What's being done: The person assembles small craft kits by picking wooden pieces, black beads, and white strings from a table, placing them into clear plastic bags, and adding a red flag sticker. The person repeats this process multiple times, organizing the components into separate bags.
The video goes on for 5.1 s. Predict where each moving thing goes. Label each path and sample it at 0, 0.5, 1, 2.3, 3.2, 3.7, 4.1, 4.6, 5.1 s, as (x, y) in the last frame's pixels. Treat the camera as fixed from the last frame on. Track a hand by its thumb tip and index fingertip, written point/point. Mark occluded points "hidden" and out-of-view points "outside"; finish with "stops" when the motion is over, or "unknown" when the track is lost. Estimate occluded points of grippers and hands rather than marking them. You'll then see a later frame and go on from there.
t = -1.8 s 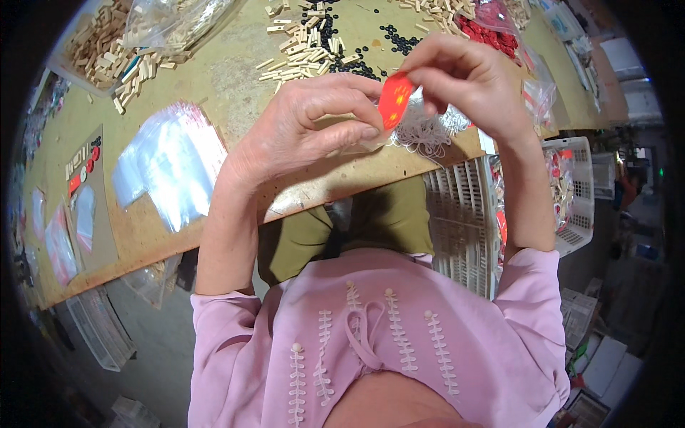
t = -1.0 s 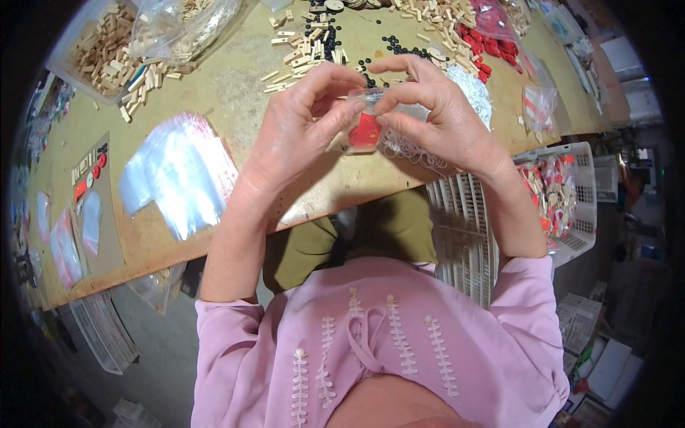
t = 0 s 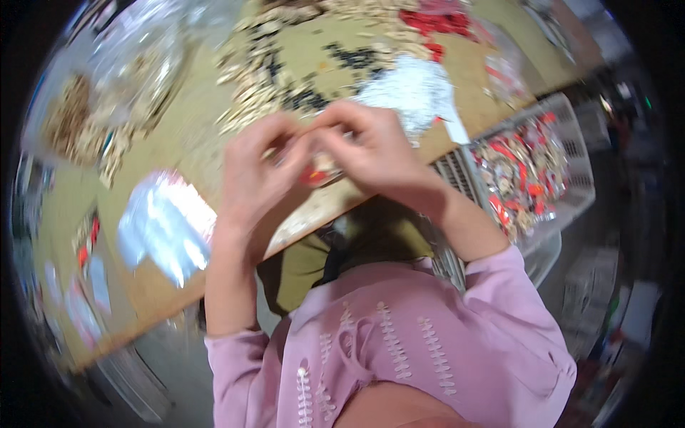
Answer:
red flag sticker with yellow stars: (315, 174) (408, 182) hidden hidden hidden hidden hidden hidden hidden
small clear zip bag: (322, 165) (412, 181) hidden hidden hidden hidden hidden hidden hidden
small clear zip bag: hidden hidden hidden (276, 211) (281, 252) (272, 268) (271, 241) (268, 225) (288, 226)
few flat wooden blocks: hidden hidden hidden hidden hidden hidden (122, 149) (253, 198) hidden
left hand: (307, 140)/(298, 138) (326, 184)/(321, 184) (233, 222)/(219, 226) (288, 235)/(279, 228) (285, 273)/(278, 266) (128, 130)/(121, 131) (131, 152)/(125, 153) (240, 213)/(230, 185) (234, 138)/(234, 124)
right hand: (323, 135)/(315, 131) (448, 154)/(443, 144) (531, 139)/(528, 126) (284, 217)/(295, 225) (301, 251)/(291, 248) (300, 255)/(287, 257) (303, 241)/(297, 241) (299, 215)/(291, 216) (321, 227)/(311, 224)

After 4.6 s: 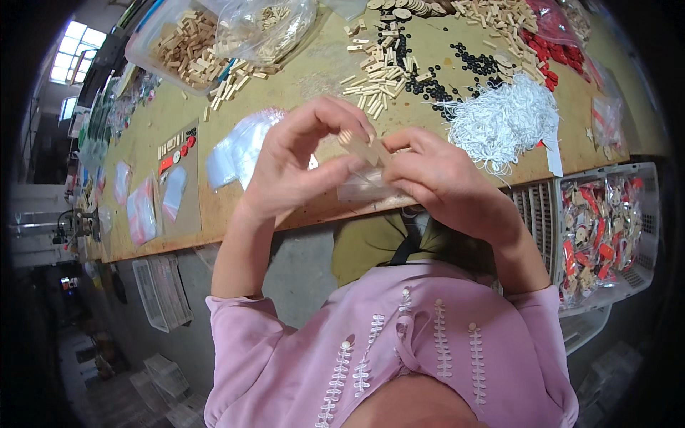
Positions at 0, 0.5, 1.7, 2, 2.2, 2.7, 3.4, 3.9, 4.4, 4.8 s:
small clear zip bag: (368, 182) (385, 189) (392, 169) (413, 181) (416, 177) (416, 176) (425, 190) (422, 195) (416, 198) (409, 201)
few thin wooden sticks: hidden (361, 89) (390, 185) (413, 200) (415, 192) (404, 191) (418, 202) (413, 209) (407, 212) (400, 215)
handful of black beads: hidden hidden hidden hidden hidden hidden (428, 91) (418, 83) (402, 102) (388, 111)
left hand: (350, 159)/(350, 132) (355, 101)/(357, 89) (371, 85)/(375, 64) (365, 73)/(364, 58) (367, 69)/(370, 57) (394, 108)/(401, 95) (436, 101)/(432, 88) (408, 52)/(431, 73) (375, 71)/(418, 80) (366, 83)/(401, 90)
right hand: (398, 183)/(392, 180) (414, 201)/(406, 195) (418, 170)/(410, 164) (436, 175)/(429, 169) (439, 170)/(434, 163) (441, 188)/(436, 179) (445, 207)/(442, 200) (443, 204)/(438, 198) (440, 202)/(437, 200) (434, 206)/(431, 199)

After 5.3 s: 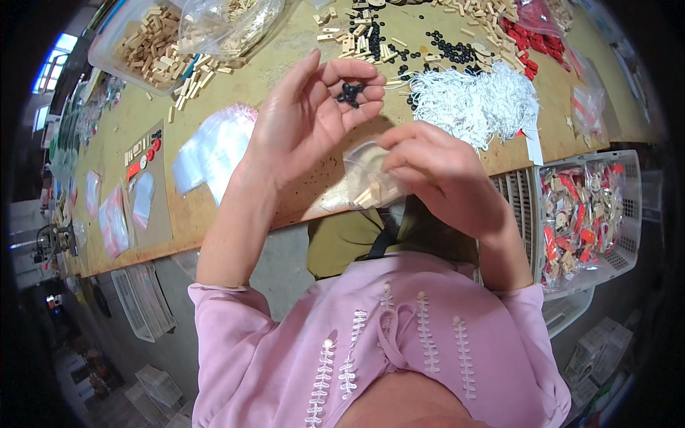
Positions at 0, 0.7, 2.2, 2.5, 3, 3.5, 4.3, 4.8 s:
small clear zip bag: (370, 178) (382, 161) (428, 126) (422, 121) (429, 126) (446, 126) (447, 124) (444, 109)
few thin wooden sticks: (365, 197) (367, 182) (414, 144) (408, 136) (416, 139) (434, 139) (433, 138) (430, 124)
handful of black beads: (350, 94) (393, 174) (437, 145) (437, 137) (443, 144) (458, 143) (456, 140) (455, 129)
single black bead: hidden (346, 187) (453, 62) hidden hidden hidden hidden hidden
round wooden disc: hidden hidden hidden hidden (372, 4) (376, 9) (377, 23) (443, 51)
left hand: (307, 50)/(366, 68) (332, 30)/(358, 35) (423, 68)/(426, 61) (396, 33)/(399, 26) (376, 9)/(367, 1) (378, 11)/(370, 5) (376, 26)/(376, 17) (433, 40)/(431, 37)
right hand: (400, 173)/(391, 166) (412, 156)/(408, 152) (449, 129)/(448, 121) (447, 119)/(446, 114) (450, 133)/(451, 124) (463, 131)/(464, 123) (461, 120)/(465, 117) (461, 113)/(464, 109)

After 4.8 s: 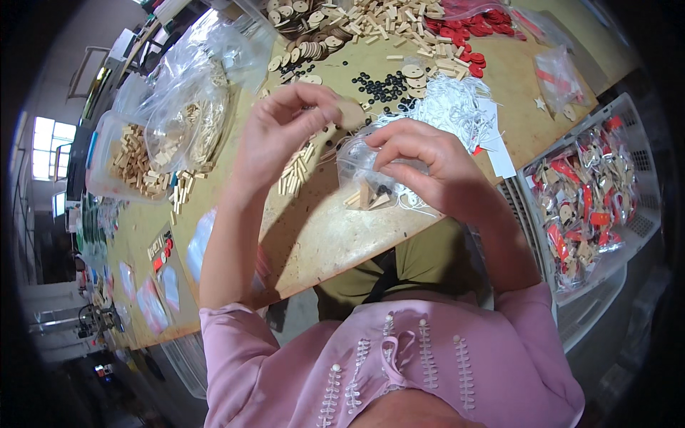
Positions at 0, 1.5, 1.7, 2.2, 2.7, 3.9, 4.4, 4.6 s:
small clear zip bag: (366, 177) (383, 199) (381, 205) (363, 213) (343, 229) (312, 218) (336, 213) (349, 214)
few thin wooden sticks: (354, 198) (373, 219) (369, 225) (352, 234) (333, 248) hidden hidden hidden
handful of black beads: (383, 192) (399, 214) (396, 219) (378, 225) (357, 241) hidden hidden hidden
round wooden disc: (348, 113) (386, 193) (385, 196) (368, 202) (348, 218) hidden hidden hidden
handful of short wooden blocks: hidden (361, 38) (349, 48) (333, 73) (313, 140) (310, 221) (336, 214) (345, 209)
short wooden block: hidden hidden hidden hidden hidden (285, 245) (300, 219) hidden
left hand: (331, 110)/(332, 105) (358, 24)/(361, 21) (338, 26)/(354, 28) (307, 54)/(343, 40) (274, 121)/(316, 96) (225, 158)/(249, 140) (298, 208)/(292, 202) (336, 189)/(332, 180)
right hand: (386, 171)/(386, 167) (402, 204)/(398, 197) (401, 205)/(395, 197) (385, 207)/(379, 202) (369, 221)/(360, 217) (338, 224)/(328, 218) (363, 220)/(353, 217) (364, 216)/(358, 211)

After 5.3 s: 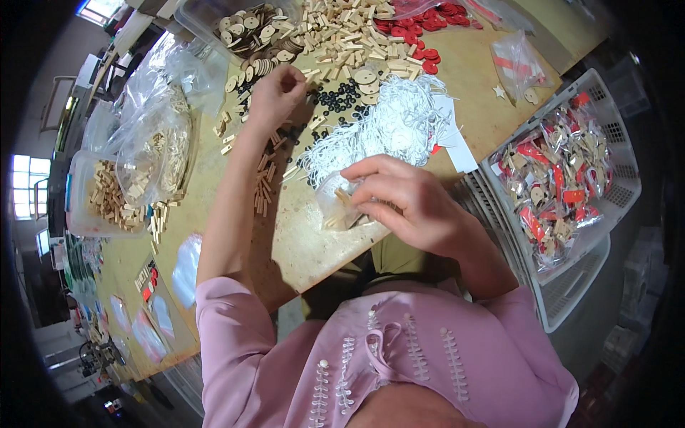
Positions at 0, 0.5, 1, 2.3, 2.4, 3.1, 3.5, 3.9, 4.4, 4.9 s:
small clear zip bag: (339, 202) (326, 215) (314, 240) (284, 219) (289, 217) (278, 214) (284, 213) (283, 218) (274, 221) (302, 224)
handful of short wooden blocks: (341, 203) (327, 220) hidden hidden hidden hidden hidden hidden hidden hidden
short wooden block: (309, 76) (327, 203) hidden hidden hidden hidden hidden hidden hidden hidden
red plastic wheels: hidden hidden hidden (322, 124) (285, 179) (283, 212) (283, 211) (283, 215) (274, 217) (301, 223)
red flag sticker with yellow stars: hidden hidden hidden hidden hidden hidden hidden hidden (478, 123) (319, 161)
left hand: (306, 84)/(299, 82) (302, 198)/(308, 182) (305, 254)/(302, 249) (283, 223)/(275, 212) (286, 225)/(280, 214) (268, 211)/(263, 209) (272, 211)/(266, 210) (270, 215)/(263, 213) (263, 215)/(258, 209) (295, 237)/(293, 226)
right hand: (365, 208)/(359, 203) (354, 210)/(348, 207) (334, 248)/(321, 245) (317, 136)/(310, 112) (286, 188)/(275, 165) (483, 167)/(478, 148) (475, 163)/(475, 154) (479, 162)/(479, 157) (492, 120)/(490, 113) (338, 116)/(323, 105)

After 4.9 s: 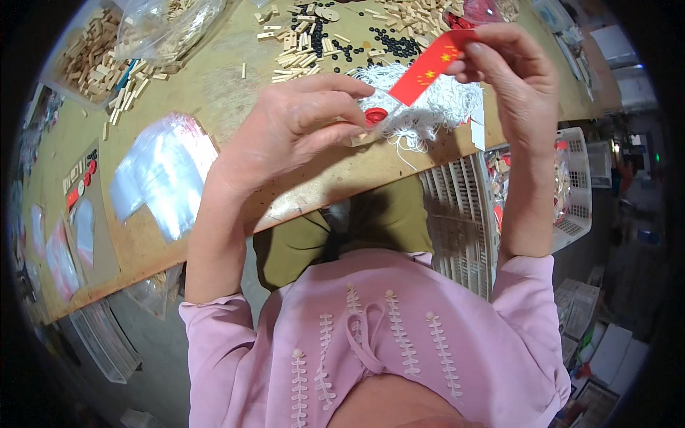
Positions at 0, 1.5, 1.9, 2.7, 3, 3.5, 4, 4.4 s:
small clear zip bag: (375, 118) (346, 134) (355, 127) (351, 129) (337, 138) (342, 128) (370, 114) (383, 179)
red plastic wheels: (375, 116) (346, 138) hidden hidden hidden hidden hidden hidden
red flag sticker with yellow stars: (428, 67) (364, 119) (367, 108) (373, 113) (359, 125) (352, 123) hidden hidden
left hand: (357, 130)/(359, 117) (353, 114)/(357, 98) (352, 116)/(354, 106) (349, 117)/(349, 103) (349, 112)/(348, 100) (349, 109)/(344, 96) (352, 119)/(347, 107) (369, 175)/(373, 167)
right hand: (478, 45)/(468, 32) (382, 103)/(380, 103) (388, 90)/(384, 83) (395, 88)/(376, 91) (378, 103)/(368, 108) (378, 109)/(370, 105) (406, 104)/(390, 84) (405, 176)/(396, 167)

